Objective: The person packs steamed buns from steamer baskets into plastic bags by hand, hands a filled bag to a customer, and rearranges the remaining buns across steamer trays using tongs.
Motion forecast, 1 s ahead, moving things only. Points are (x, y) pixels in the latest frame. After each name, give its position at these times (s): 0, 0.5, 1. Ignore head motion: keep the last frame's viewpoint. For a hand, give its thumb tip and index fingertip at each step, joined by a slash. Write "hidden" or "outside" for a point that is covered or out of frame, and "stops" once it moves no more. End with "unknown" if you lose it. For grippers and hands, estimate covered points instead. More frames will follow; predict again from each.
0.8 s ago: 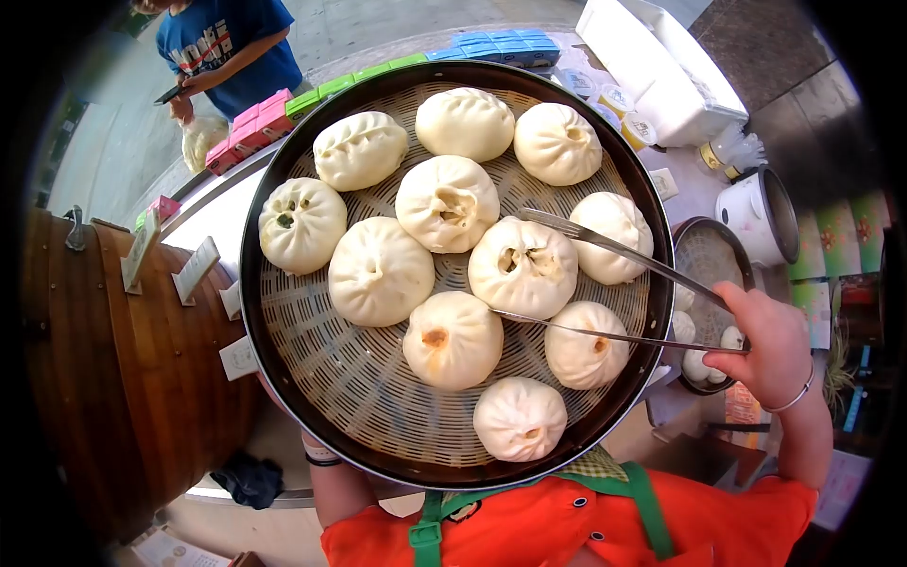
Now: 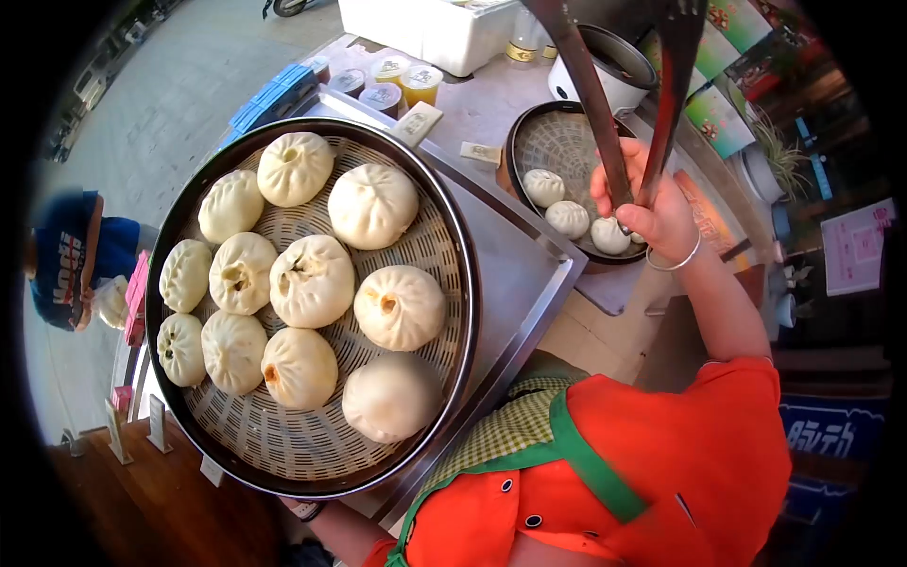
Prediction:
metal tongs: (631, 120) (619, 232) (618, 210)
white steamed bun: (567, 218) (567, 218) (579, 197)
left hand: (232, 450)/(231, 425) (236, 460)/(234, 439) (297, 489)/(296, 475)
right hand: (616, 214)/(602, 152) (644, 258)/(652, 230) (645, 234)/(646, 242)

